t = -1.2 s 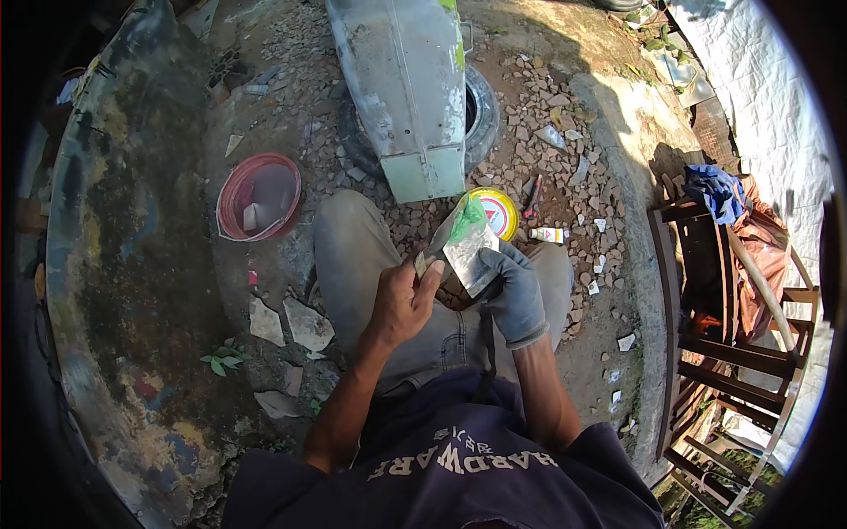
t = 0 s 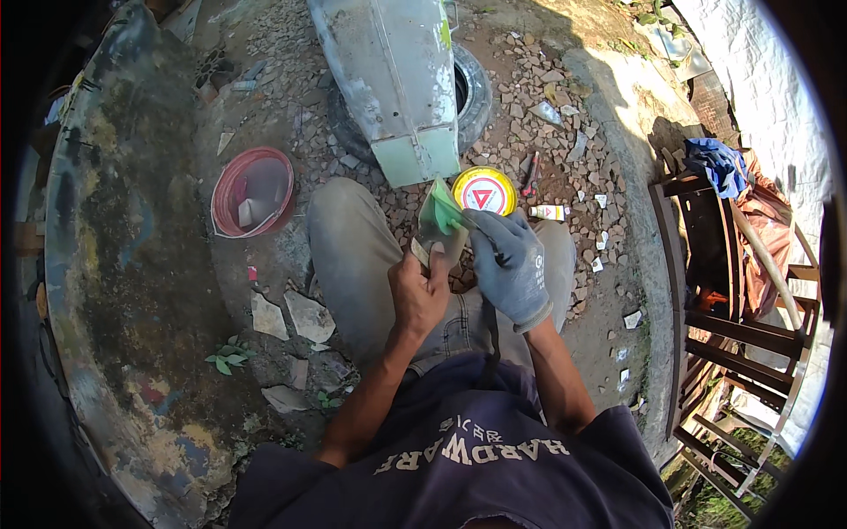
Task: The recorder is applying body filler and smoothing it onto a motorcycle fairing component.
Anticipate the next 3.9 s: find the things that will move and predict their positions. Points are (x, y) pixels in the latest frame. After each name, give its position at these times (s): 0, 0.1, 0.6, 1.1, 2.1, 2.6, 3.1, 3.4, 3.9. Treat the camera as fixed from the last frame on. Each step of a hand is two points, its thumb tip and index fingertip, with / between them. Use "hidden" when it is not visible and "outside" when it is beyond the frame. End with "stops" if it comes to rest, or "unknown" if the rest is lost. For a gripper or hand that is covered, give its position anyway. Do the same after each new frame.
large metal putty scraper: (439, 226) (439, 225) (424, 227) (434, 244) (448, 241) (446, 240) (416, 228) (435, 237) (492, 204)
small metal filler spreader: (464, 222) (452, 211) (450, 222) (474, 223) (516, 225) (488, 237) (512, 226) (493, 212) (595, 263)
left hand: (443, 248)/(441, 246) (449, 248)/(447, 247) (427, 244)/(426, 235) (409, 244)/(422, 241) (421, 243)/(420, 241) (422, 236)/(425, 236) (389, 230)/(389, 230) (405, 235)/(405, 235) (483, 207)/(478, 190)
right hand: (472, 242)/(464, 221) (472, 238)/(461, 219) (487, 246)/(476, 225) (505, 246)/(483, 230) (568, 256)/(533, 235) (540, 261)/(495, 239) (545, 234)/(517, 217) (516, 213)/(499, 188) (604, 275)/(604, 245)

